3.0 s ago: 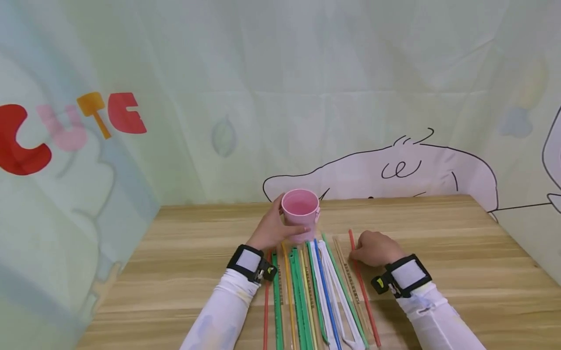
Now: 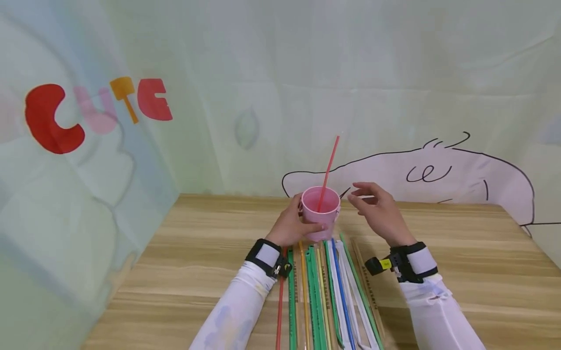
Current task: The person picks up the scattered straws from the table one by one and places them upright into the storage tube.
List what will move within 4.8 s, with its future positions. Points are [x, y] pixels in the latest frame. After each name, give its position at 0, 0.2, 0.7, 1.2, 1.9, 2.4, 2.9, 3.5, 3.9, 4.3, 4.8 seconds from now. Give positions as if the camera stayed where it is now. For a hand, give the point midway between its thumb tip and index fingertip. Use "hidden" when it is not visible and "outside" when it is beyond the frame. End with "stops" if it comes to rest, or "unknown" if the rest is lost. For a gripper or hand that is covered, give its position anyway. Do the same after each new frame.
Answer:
red straw: [280, 303] [280, 303] [280, 303] [280, 303] [280, 303] [280, 299] [275, 285] [276, 209] [284, 176] [286, 173] [301, 182]
left hand: [307, 208] [307, 208] [307, 208] [303, 208] [288, 214] [276, 249] [269, 234] [247, 175] [251, 157] [262, 158] [280, 171]
right hand: [339, 190] [342, 191] [327, 201] [313, 204] stops

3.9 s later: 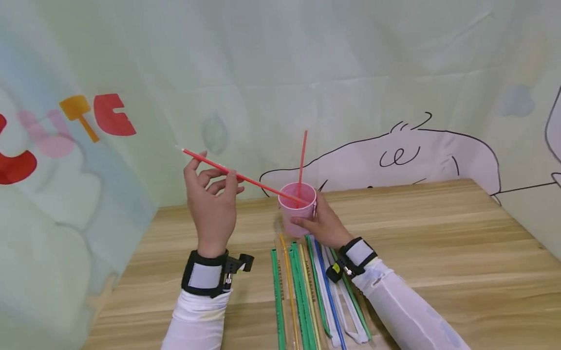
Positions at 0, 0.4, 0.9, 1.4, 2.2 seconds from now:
red straw: [245, 178] [253, 174] [273, 181] stops
left hand: [212, 162] [228, 162] [251, 173] [260, 178] [276, 191]

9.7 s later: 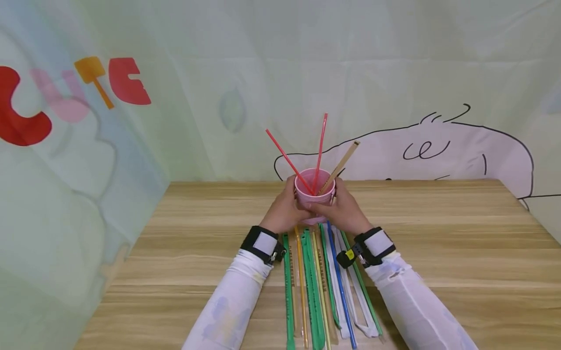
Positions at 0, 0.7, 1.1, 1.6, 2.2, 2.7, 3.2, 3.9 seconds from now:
green paper-wrapped straw: [288, 290] [288, 290] [288, 290] [275, 289] [267, 245] [261, 184] [276, 161] [294, 174]
left hand: [299, 194] [288, 201] [275, 234] [272, 237] [247, 198] [222, 155] [239, 140] [273, 156]

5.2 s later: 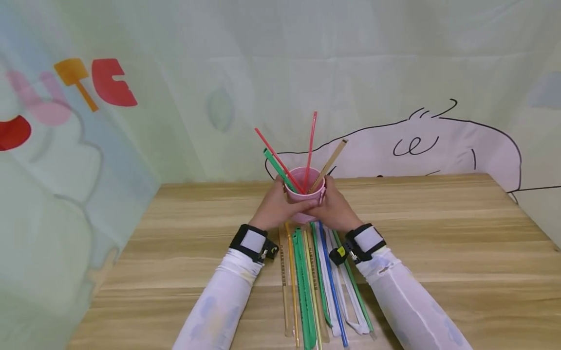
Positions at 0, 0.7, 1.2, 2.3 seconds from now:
right hand: [298, 191] [298, 192] [312, 196] [326, 244]

